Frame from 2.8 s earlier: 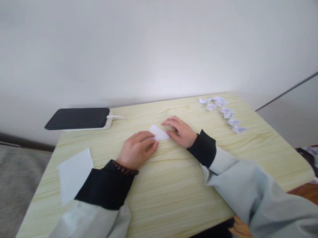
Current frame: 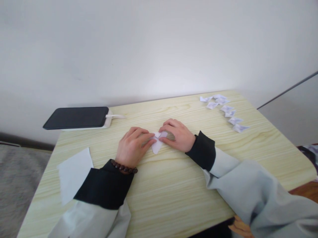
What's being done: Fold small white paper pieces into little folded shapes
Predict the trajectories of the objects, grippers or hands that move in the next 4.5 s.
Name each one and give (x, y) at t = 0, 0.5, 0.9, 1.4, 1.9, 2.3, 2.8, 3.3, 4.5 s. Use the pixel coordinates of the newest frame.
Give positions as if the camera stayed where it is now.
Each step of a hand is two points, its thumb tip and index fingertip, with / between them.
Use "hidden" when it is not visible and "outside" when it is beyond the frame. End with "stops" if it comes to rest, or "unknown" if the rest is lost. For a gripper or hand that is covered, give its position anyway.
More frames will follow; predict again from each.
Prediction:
right hand: (160, 140)/(159, 133) (159, 133)/(159, 134) (161, 129)/(160, 132) (160, 135)/(157, 131) (161, 135)/(156, 136) (163, 136)/(156, 138) (167, 138)/(157, 138) (167, 139)/(157, 138) (169, 133)/(162, 128)

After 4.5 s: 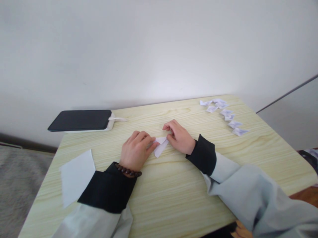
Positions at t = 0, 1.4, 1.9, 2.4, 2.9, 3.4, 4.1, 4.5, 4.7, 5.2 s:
left hand: (157, 143)/(154, 140) (156, 141)/(155, 145) (156, 141)/(155, 147) (157, 140)/(156, 146) (157, 140)/(156, 147) (159, 140)/(158, 144) (161, 145)/(160, 147) (159, 143)/(161, 147) (158, 142)/(158, 149) (160, 145)/(161, 146)
right hand: (170, 136)/(163, 130) (167, 138)/(162, 142) (163, 142)/(162, 146) (162, 143)/(164, 147) (166, 141)/(162, 145) (162, 141)/(167, 146) (162, 142)/(163, 145) (162, 139)/(163, 143) (164, 138)/(164, 141) (161, 142)/(164, 144)

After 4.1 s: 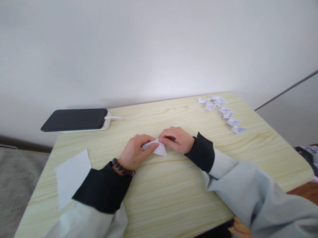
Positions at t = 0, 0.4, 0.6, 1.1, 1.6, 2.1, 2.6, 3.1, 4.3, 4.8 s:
small folded white paper: (158, 147) (160, 145) (161, 144) (159, 148) (157, 142) (155, 141) (159, 141) (158, 141) (157, 138) (156, 137)
left hand: (158, 143)/(158, 146) (157, 141)/(158, 146) (155, 141)/(155, 148) (157, 143)/(159, 145) (156, 140)/(156, 140) (152, 137)/(150, 135) (155, 139)/(154, 135) (153, 138)/(152, 130) (151, 138)/(152, 135) (151, 138)/(150, 134)
right hand: (159, 141)/(161, 144) (160, 138)/(161, 142) (161, 137)/(162, 140) (159, 141)/(161, 143) (160, 140)/(159, 142) (160, 138)/(160, 138) (160, 140)/(159, 137) (160, 137)/(157, 137) (162, 135)/(156, 133) (161, 135)/(160, 130)

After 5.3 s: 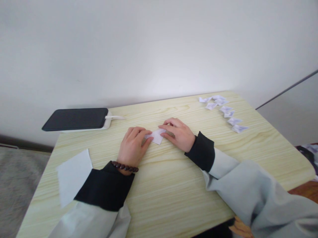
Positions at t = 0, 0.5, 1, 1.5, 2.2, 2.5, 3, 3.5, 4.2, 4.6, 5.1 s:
small folded white paper: (157, 136) (156, 137) (157, 138) (157, 136) (156, 137) (157, 139) (157, 141) (158, 142) (158, 143) (158, 141) (158, 144)
left hand: (152, 137)/(151, 134) (152, 138)/(152, 133) (152, 138)/(154, 136) (152, 143)/(154, 138) (150, 137)/(150, 137) (152, 138)/(151, 133) (153, 138)/(152, 137) (155, 140)/(154, 140) (151, 143)/(156, 143) (151, 142)/(156, 140) (157, 141)/(156, 142)
right hand: (161, 135)/(158, 128) (161, 135)/(160, 134) (163, 138)/(157, 136) (166, 136)/(161, 138) (163, 133)/(161, 131) (160, 136)/(162, 133) (160, 138)/(161, 138) (160, 140)/(161, 140) (164, 140)/(160, 141) (164, 138)/(159, 137) (159, 141)/(159, 140)

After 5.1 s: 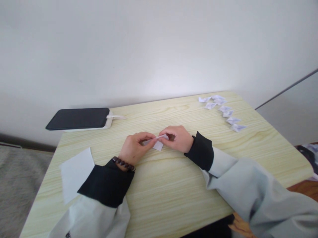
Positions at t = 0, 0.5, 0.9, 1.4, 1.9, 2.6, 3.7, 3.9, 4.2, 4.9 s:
small folded white paper: (158, 143) (157, 137) (157, 135) (156, 134) (157, 132) (157, 135) stops
left hand: (157, 139)/(156, 140) (151, 136)/(151, 134) (154, 137)/(152, 135) (150, 137)/(153, 135) (152, 137)/(153, 134) (152, 137)/(155, 134) (150, 135)/(153, 134) (151, 138)/(156, 135) (154, 139)/(156, 136) (154, 139)/(157, 138)
right hand: (159, 140)/(159, 139) (162, 134)/(162, 133) (162, 135)/(161, 134) (165, 132)/(162, 134) (163, 132)/(163, 133) (161, 134)/(160, 134) (169, 135)/(164, 142) (172, 136)/(167, 141) (164, 140)/(161, 137) (160, 138)/(158, 137)

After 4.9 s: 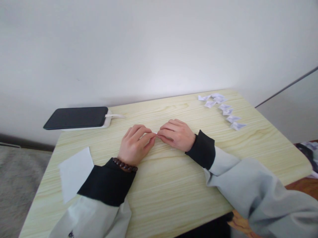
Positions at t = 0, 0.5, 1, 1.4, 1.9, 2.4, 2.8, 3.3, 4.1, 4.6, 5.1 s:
left hand: (154, 138)/(156, 137) (153, 136)/(155, 137) (150, 136)/(154, 134) (153, 136)/(154, 135) (147, 133)/(148, 133) (152, 136)/(154, 135) (150, 134)/(150, 137) (150, 136)/(154, 126) (152, 134)/(153, 129) (150, 134)/(151, 134) (151, 136)/(154, 131)
right hand: (160, 137)/(158, 136) (161, 137)/(159, 137) (166, 130)/(165, 132) (162, 134)/(161, 135) (173, 124)/(164, 124) (163, 134)/(161, 135) (163, 133)/(162, 133) (163, 130)/(163, 129) (162, 133)/(163, 133) (162, 136)/(162, 132) (165, 131)/(162, 129)

